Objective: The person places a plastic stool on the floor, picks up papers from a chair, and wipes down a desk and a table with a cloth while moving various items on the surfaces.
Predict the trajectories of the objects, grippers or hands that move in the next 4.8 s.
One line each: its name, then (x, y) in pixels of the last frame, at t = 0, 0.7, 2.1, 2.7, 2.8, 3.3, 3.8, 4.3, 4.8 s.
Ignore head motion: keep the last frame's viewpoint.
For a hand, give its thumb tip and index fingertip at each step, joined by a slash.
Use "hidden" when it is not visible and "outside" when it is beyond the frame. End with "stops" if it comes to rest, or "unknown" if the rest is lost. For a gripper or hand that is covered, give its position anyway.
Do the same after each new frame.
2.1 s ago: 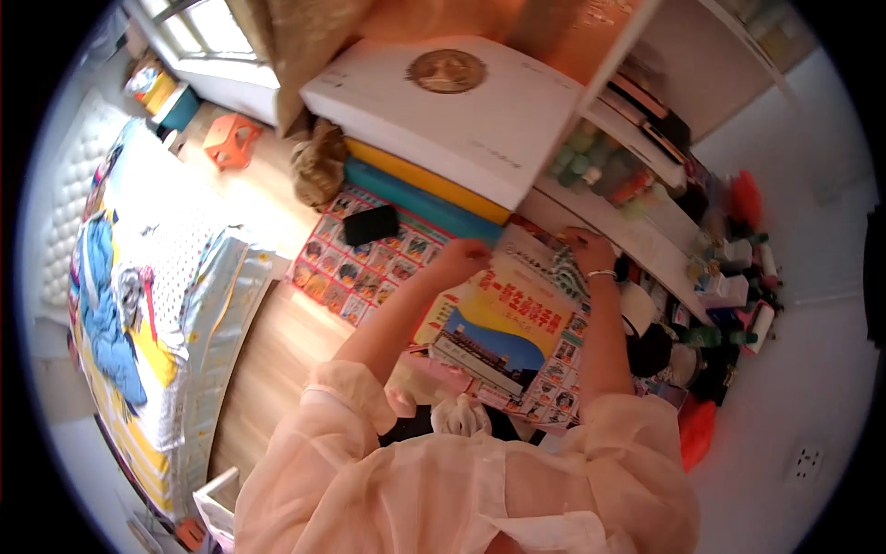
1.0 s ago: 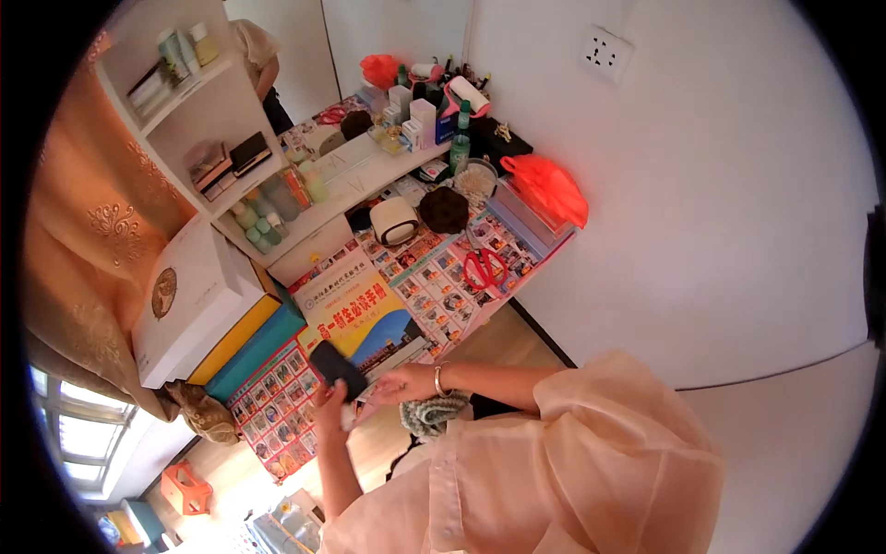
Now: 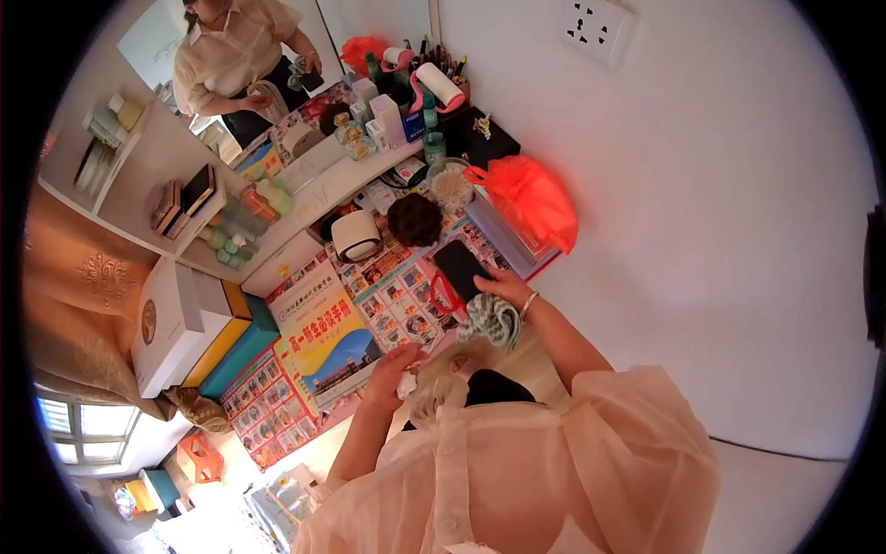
green and white striped cloth: (490, 320) (540, 248) (546, 246) (536, 249) (534, 250) (520, 286) (479, 341) (480, 377) (442, 428)
black smartphone: (462, 270) (469, 278) (525, 194) (520, 189) (523, 192) (538, 205) stops
red plastic bag: (532, 199) (530, 192) (415, 277) (429, 283) (430, 284) (422, 286) (421, 320) (391, 367) (358, 408)
crumpled white tissue: (406, 385) (457, 317) (475, 304) hidden hidden hidden (407, 372) (394, 417) (377, 448)
left hand: (411, 346)/(419, 348) (463, 274)/(467, 277) (491, 270)/(494, 264) (414, 305)/(396, 280) (403, 310)/(384, 284) (394, 296)/(391, 304) (410, 341)/(404, 330) (375, 386)/(352, 374) (340, 422)/(341, 410)
right hand: (476, 275)/(471, 276) (531, 212)/(544, 190) (538, 197)/(540, 203) (534, 205)/(543, 198) (526, 209)/(543, 196) (495, 256)/(498, 226) (455, 319)/(452, 299) (434, 355)/(424, 347) (398, 420)/(393, 403)

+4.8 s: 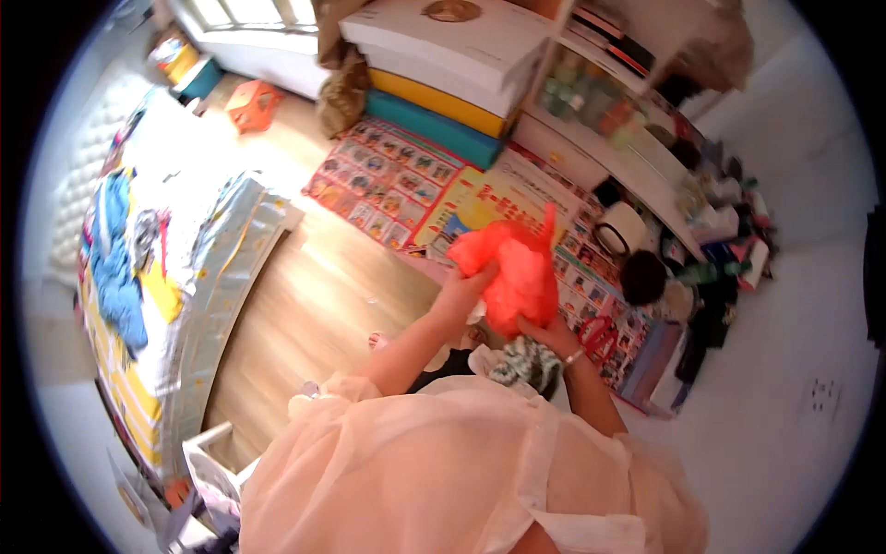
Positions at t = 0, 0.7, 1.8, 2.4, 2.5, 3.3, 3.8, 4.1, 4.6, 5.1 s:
green and white striped cloth: (526, 366) (589, 369) (641, 257) (640, 250) (639, 249) (530, 306) (476, 322) (472, 318) (584, 325) (423, 374)
red plastic bag: (512, 273) (637, 321) (635, 336) stops
crumpled white tissue: (476, 312) (481, 311) (588, 212) (584, 210) (577, 206) (484, 264) (441, 267) (450, 275) (576, 279) hidden
small white speaker with dark trim: (620, 229) (620, 229) (621, 211) (623, 206) (622, 204) (617, 219) (617, 219) (617, 219) (617, 219) hidden
left hand: (493, 261)/(495, 253) (504, 278)/(508, 288) (602, 189)/(596, 181) (600, 186)/(601, 191) (584, 184)/(589, 191) (485, 231)/(495, 244) (443, 267)/(447, 251) (446, 268)/(457, 260) (442, 324)/(451, 326) (361, 389)/(367, 385)
right hand: (518, 320)/(518, 302) (627, 343)/(612, 347) (629, 235)/(646, 205) (632, 231)/(646, 194) (630, 230)/(646, 192) (524, 269)/(521, 267) (471, 279)/(469, 274) (461, 276)/(465, 252) (584, 282)/(595, 273) (392, 333)/(397, 339)

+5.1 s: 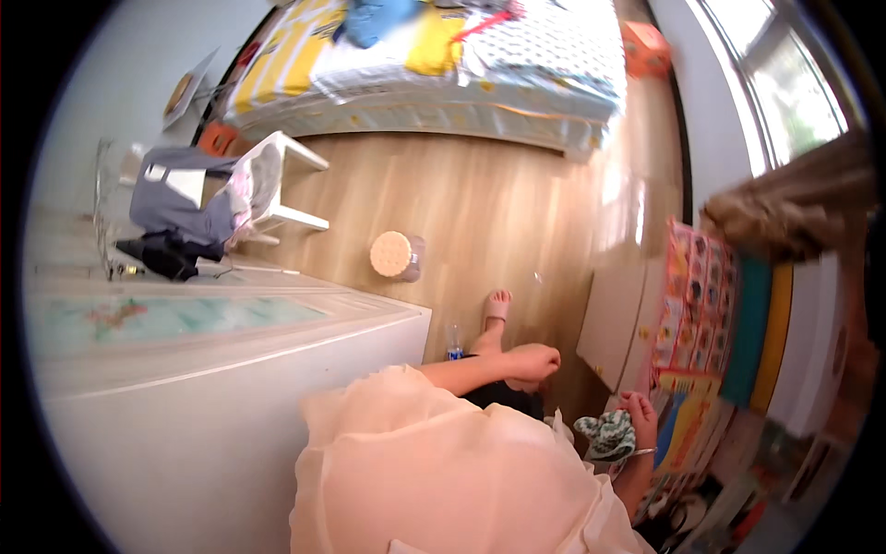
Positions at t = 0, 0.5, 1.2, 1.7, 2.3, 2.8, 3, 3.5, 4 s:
green and white striped cloth: (606, 435) (543, 289) (384, 98) (320, 85) (304, 74) (339, 44) (349, 39) (401, 48) (427, 55)
left hand: (554, 368)/(555, 367) (470, 245)/(473, 245) (377, 109)/(379, 111) (317, 97)/(318, 99) (310, 77)/(314, 84) (351, 43)/(357, 49) (363, 38)/(367, 46) (418, 50)/(417, 57) (458, 73)/(445, 77)
right hand: (636, 395)/(626, 396) (576, 236)/(551, 249) (369, 94)/(376, 95) (302, 88)/(309, 91) (298, 84)/(302, 88) (335, 54)/(339, 59) (344, 50)/(348, 56) (388, 64)/(395, 69) (410, 52)/(410, 75)

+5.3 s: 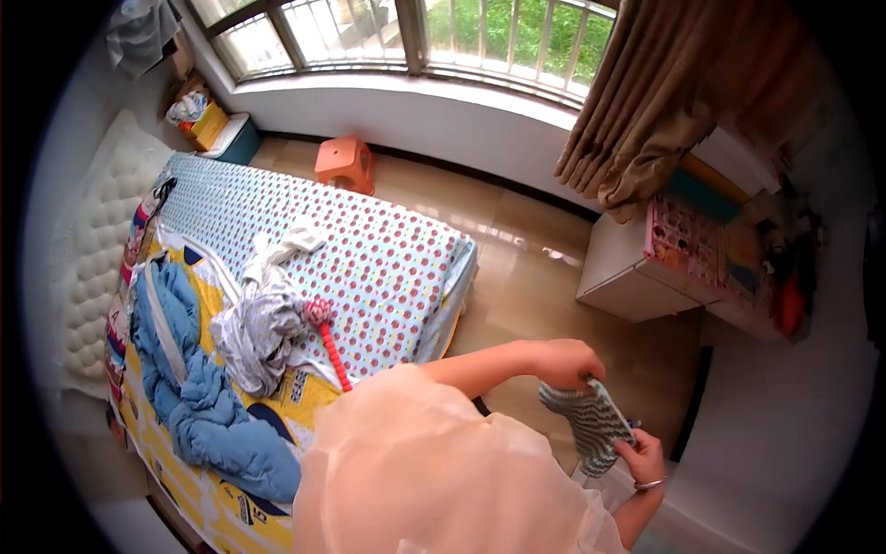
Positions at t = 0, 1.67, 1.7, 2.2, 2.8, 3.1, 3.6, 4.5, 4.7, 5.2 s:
green and white striped cloth: (592, 421) (581, 175) (581, 175) (562, 150) (516, 91) (502, 88) (502, 80) (473, 73) (477, 74) (502, 71)
left hand: (587, 395)/(592, 386) (565, 183)/(560, 186) (566, 182)/(560, 186) (554, 147)/(553, 150) (515, 90)/(512, 92) (507, 88)/(503, 91) (502, 78)/(501, 82) (493, 64)/(488, 73) (497, 62)/(492, 74) (505, 62)/(498, 73)
right hand: (617, 440)/(617, 437) (593, 181)/(593, 187) (593, 180)/(593, 187) (576, 155)/(577, 164) (533, 88)/(537, 92) (595, 108)/(602, 111) (592, 120)/(598, 128) (574, 128)/(578, 131) (561, 123)/(564, 127) (557, 118)/(558, 121)

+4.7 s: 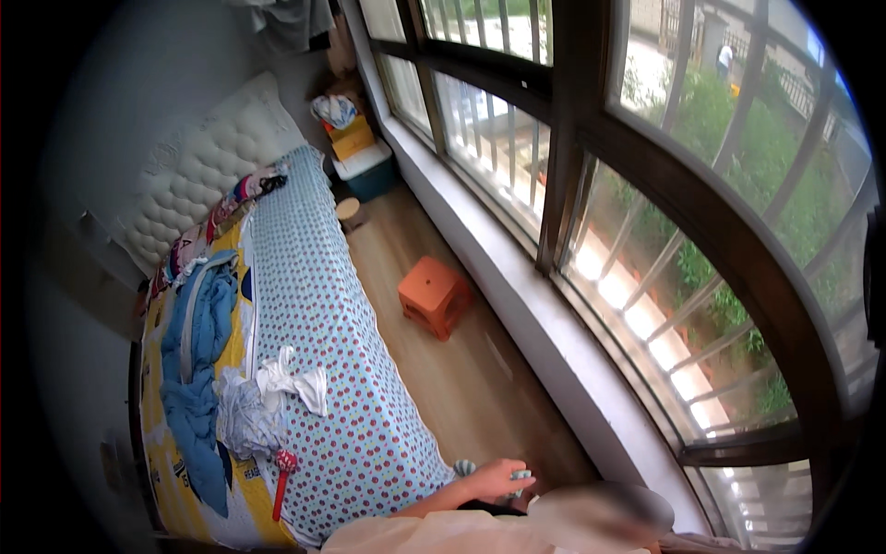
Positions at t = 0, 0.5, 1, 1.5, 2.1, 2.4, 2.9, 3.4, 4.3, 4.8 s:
green and white striped cloth: (496, 476) (523, 500) (541, 498) (532, 540) outside outside outside outside (163, 550) (155, 545)
left hand: (534, 480)/(521, 479) (538, 494)/(524, 490) (556, 501)/(540, 497) (544, 543)/(529, 542) outside outside outside outside (158, 551)/(163, 553) (151, 545)/(155, 547)
right hand: (581, 517)/(590, 509) (580, 514)/(589, 504) (611, 505)/(613, 492) (599, 521)/(608, 513) outside outside outside outside (161, 542)/(165, 542) (153, 539)/(156, 540)

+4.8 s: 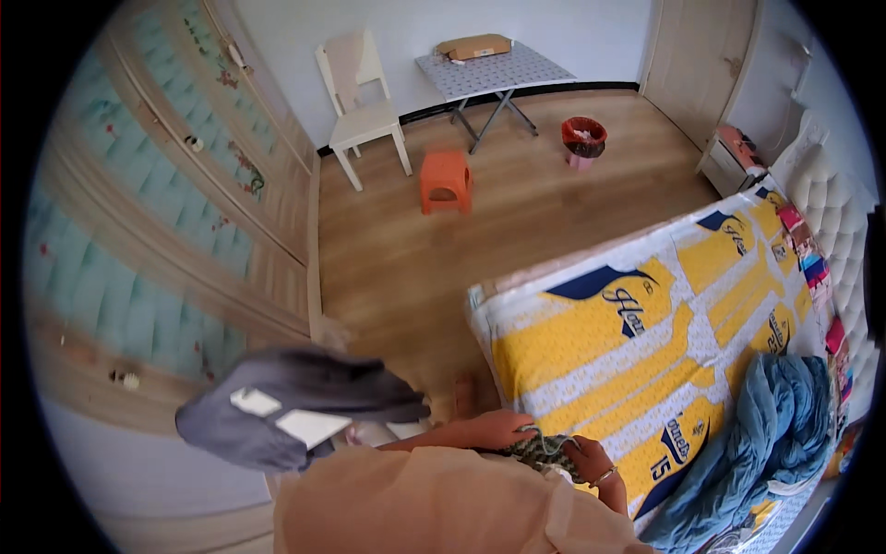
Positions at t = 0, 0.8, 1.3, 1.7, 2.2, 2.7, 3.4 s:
green and white striped cloth: (541, 452) (407, 192) (450, 105) (473, 74) (498, 34) (491, 44) (516, 41)
left hand: (536, 435)/(525, 431) (385, 174)/(384, 183) (427, 99)/(426, 105) (460, 66)/(457, 71) (479, 30)/(479, 31) (487, 46)/(485, 41) (512, 43)/(510, 41)
right hand: (564, 446)/(565, 451) (445, 189)/(447, 195) (474, 115)/(479, 123) (492, 76)/(493, 83) (514, 34)/(515, 38) (501, 44)/(502, 46) (514, 41)/(515, 40)

